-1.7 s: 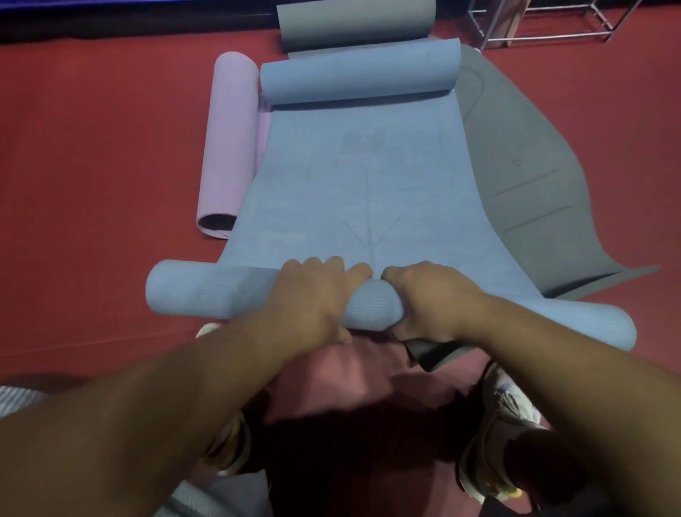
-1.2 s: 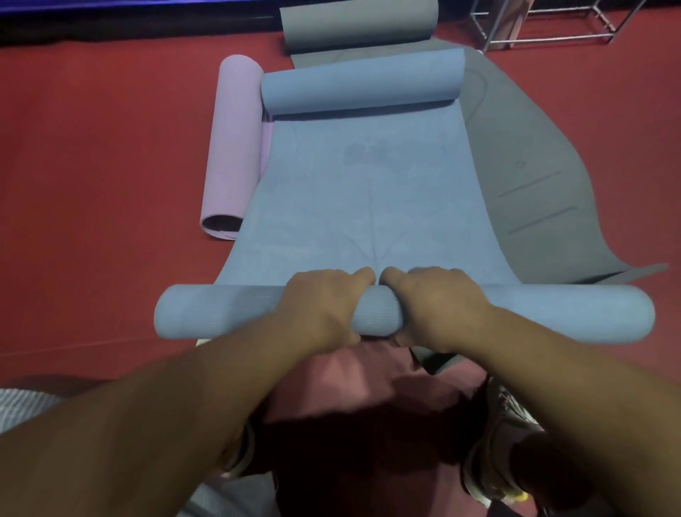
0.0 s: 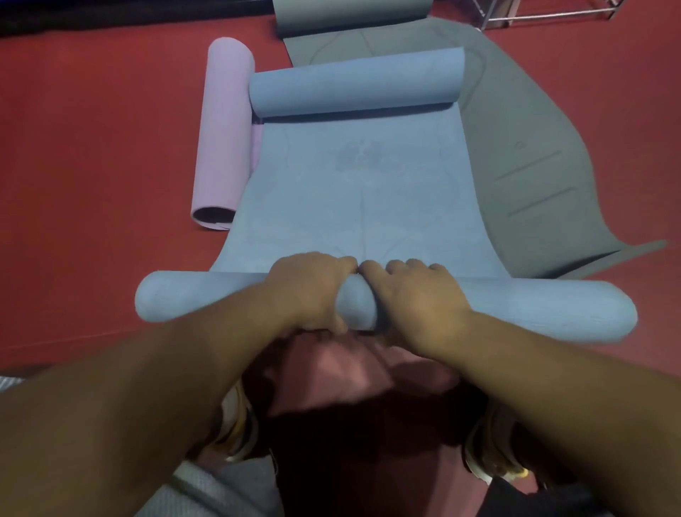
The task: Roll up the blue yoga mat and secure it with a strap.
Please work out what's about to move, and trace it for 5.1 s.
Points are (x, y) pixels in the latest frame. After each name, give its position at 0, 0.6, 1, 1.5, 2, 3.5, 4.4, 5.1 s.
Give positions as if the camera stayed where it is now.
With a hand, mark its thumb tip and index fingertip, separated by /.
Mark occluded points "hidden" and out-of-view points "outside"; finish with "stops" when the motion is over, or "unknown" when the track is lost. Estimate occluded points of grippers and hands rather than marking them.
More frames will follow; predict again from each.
blue yoga mat: (364, 213) (366, 209) (368, 208) (367, 218) (362, 220) (360, 224) (357, 231) (362, 241)
left hand: (350, 325)/(352, 278) (353, 320)/(370, 255) (358, 323)/(369, 253) (353, 319)/(358, 264) (346, 319)/(348, 270) (340, 317)/(353, 260) (339, 324)/(348, 267) (344, 334)/(362, 264)
right hand: (374, 331)/(369, 275) (390, 316)/(392, 273) (397, 319)/(400, 275) (387, 329)/(375, 268) (385, 335)/(369, 269) (382, 326)/(378, 259) (375, 340)/(362, 267) (381, 343)/(371, 283)

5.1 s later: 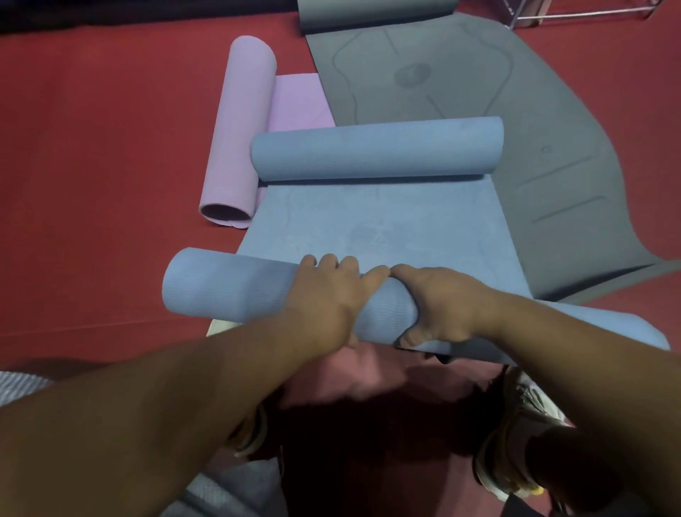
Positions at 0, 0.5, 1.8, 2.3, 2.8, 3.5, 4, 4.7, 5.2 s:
blue yoga mat: (381, 243) (378, 249) (382, 261) (381, 276) (377, 283) (372, 293) (364, 306) (369, 300) (370, 287)
left hand: (358, 337)/(380, 267) (358, 332)/(370, 269) (362, 344)/(376, 272) (346, 370)/(373, 286) (349, 368)/(370, 289) (332, 376)/(362, 299) (322, 392)/(351, 338) (342, 371)/(369, 321) (351, 350)/(365, 308)
right hand: (397, 349)/(388, 287) (389, 354)/(382, 278) (394, 346)/(392, 285) (394, 367)/(390, 310) (396, 368)/(393, 310) (378, 377)/(377, 318) (373, 397)/(372, 331) (377, 381)/(382, 324) (380, 344)/(379, 306)

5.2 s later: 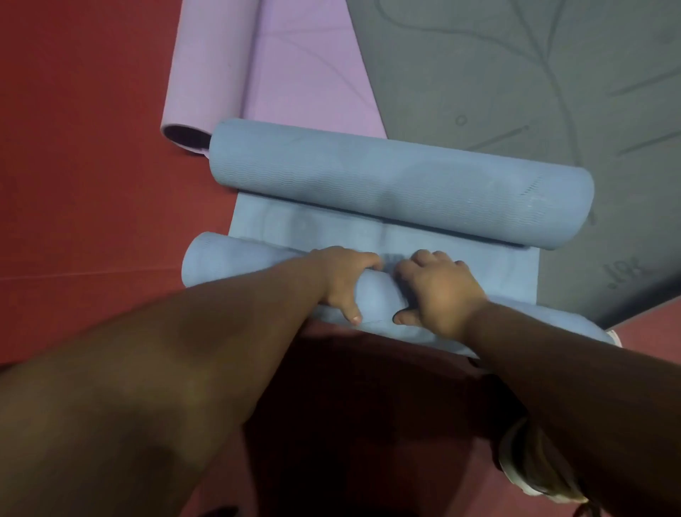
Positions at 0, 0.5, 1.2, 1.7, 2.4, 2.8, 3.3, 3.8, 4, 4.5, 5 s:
blue yoga mat: (385, 243) (391, 235) (395, 216) (403, 196) (412, 157) (416, 158) (437, 195) (447, 174) (449, 164) (450, 139) (450, 136)
left hand: (357, 324)/(378, 269) (364, 303)/(376, 251) (373, 242)/(373, 211) (386, 207)/(377, 155) (389, 152)/(393, 101) (367, 190)/(374, 161) (387, 251)/(413, 191) (415, 177)/(408, 146) (390, 164)/(405, 120) (401, 132)/(405, 81) (402, 131)/(396, 111)
right hand: (394, 318)/(396, 268) (402, 288)/(390, 252) (412, 276)/(404, 236) (423, 249)/(407, 220) (438, 209)/(422, 175) (446, 215)/(424, 167) (492, 283)/(458, 207) (486, 258)/(462, 183) (500, 241)/(480, 177) (497, 229)/(508, 171) (489, 215)/(500, 149)

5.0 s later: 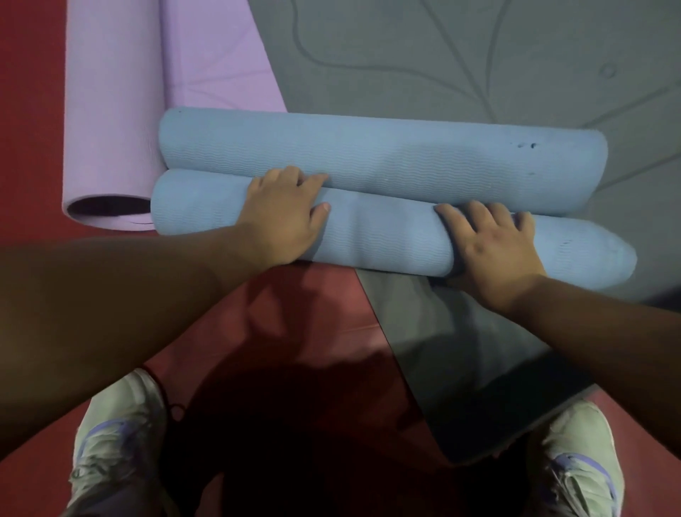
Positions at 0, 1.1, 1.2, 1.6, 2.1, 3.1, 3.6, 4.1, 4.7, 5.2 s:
blue yoga mat: (385, 200) (393, 230) (393, 222) (389, 204) (382, 201) (390, 232) (394, 217) (398, 220) (392, 188) hidden
left hand: (325, 203)/(320, 174) (306, 217)/(326, 169) (309, 210)/(326, 157) (319, 199)/(321, 129) (310, 176)/(316, 131) (329, 214)/(324, 191) (340, 256)/(337, 185) (344, 259)/(375, 173) (373, 248)/(403, 133) unknown
right hand: (442, 286)/(446, 209) (501, 299)/(459, 253) (482, 297)/(457, 238) (438, 290)/(436, 205) (441, 273)/(429, 191) (469, 296)/(462, 262) (470, 264)/(471, 233) (451, 272)/(447, 177) (454, 347)/(473, 295) unknown

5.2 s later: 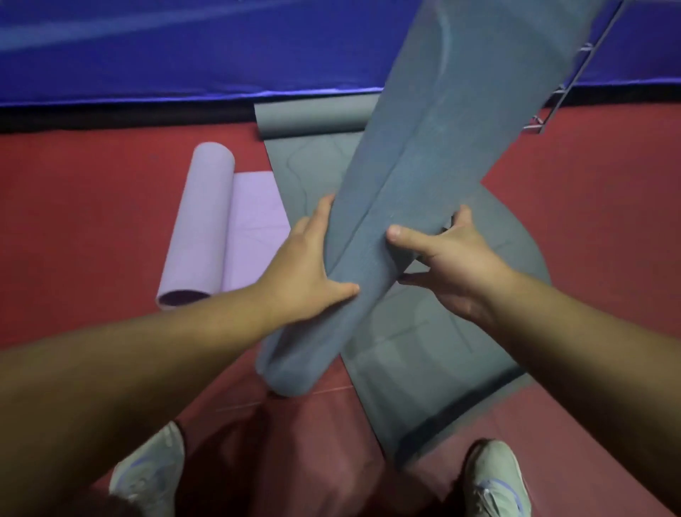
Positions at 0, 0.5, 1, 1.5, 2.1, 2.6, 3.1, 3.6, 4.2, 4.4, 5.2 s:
blue yoga mat: (399, 187) (335, 245) (285, 236) (292, 225) (278, 230) (270, 219) (284, 244) (301, 261) (300, 279) (296, 276) (311, 379)
left hand: (363, 290)/(342, 200) (319, 246)/(292, 201) (175, 104)/(253, 129) (239, 43)/(270, 35) (240, 26)/(241, 66) (233, 14)/outside (261, 68)/(286, 42) (281, 96)/(313, 60) (283, 159)/(249, 78) (264, 171)/(245, 137) (383, 266)/(328, 170)
right hand: (383, 235)/(419, 209) (318, 306)/(364, 237) (341, 186)/(371, 145) (355, 132)/(355, 113) (341, 103)/(337, 84) (335, 89)/outside (328, 110)/(338, 62) (353, 127)/(342, 108) (357, 164)/(330, 161) (318, 177)/(367, 142) (372, 227)/(423, 197)

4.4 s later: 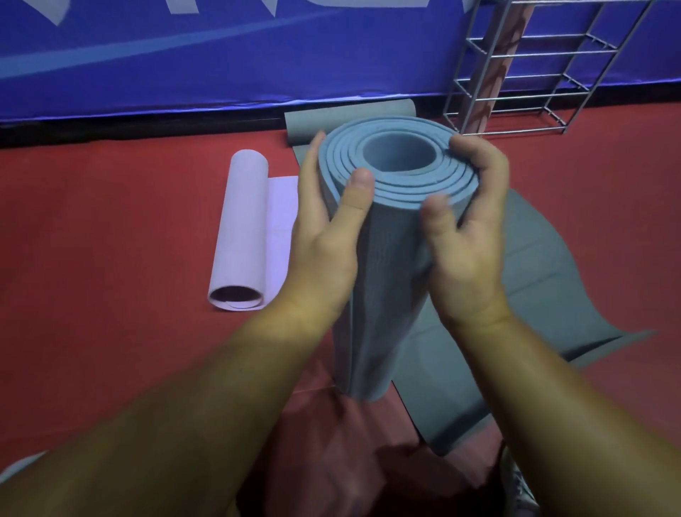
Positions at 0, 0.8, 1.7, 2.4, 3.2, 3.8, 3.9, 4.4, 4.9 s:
blue yoga mat: (388, 261) (394, 351) (580, 484) (610, 496) (534, 400) (413, 317) (396, 322) (380, 335) (396, 316)
black elastic strap loop: hidden hidden hidden hidden (665, 379) (527, 245) (483, 213) (381, 208) (384, 199)
left hand: (371, 173)/(337, 145) (461, 253)/(398, 172) outside/(664, 388) outside (619, 361)/(576, 252) (459, 274)/(366, 142) (454, 271)/(351, 141) (433, 260)/(336, 146) (388, 236)/(380, 199)
right hand: (428, 178)/(450, 148) (458, 218)/(490, 194) outside outside (666, 360)/(663, 324) (497, 192)/(526, 125) (468, 188)/(493, 116) (357, 217)/(386, 149) (382, 199)/(393, 146)

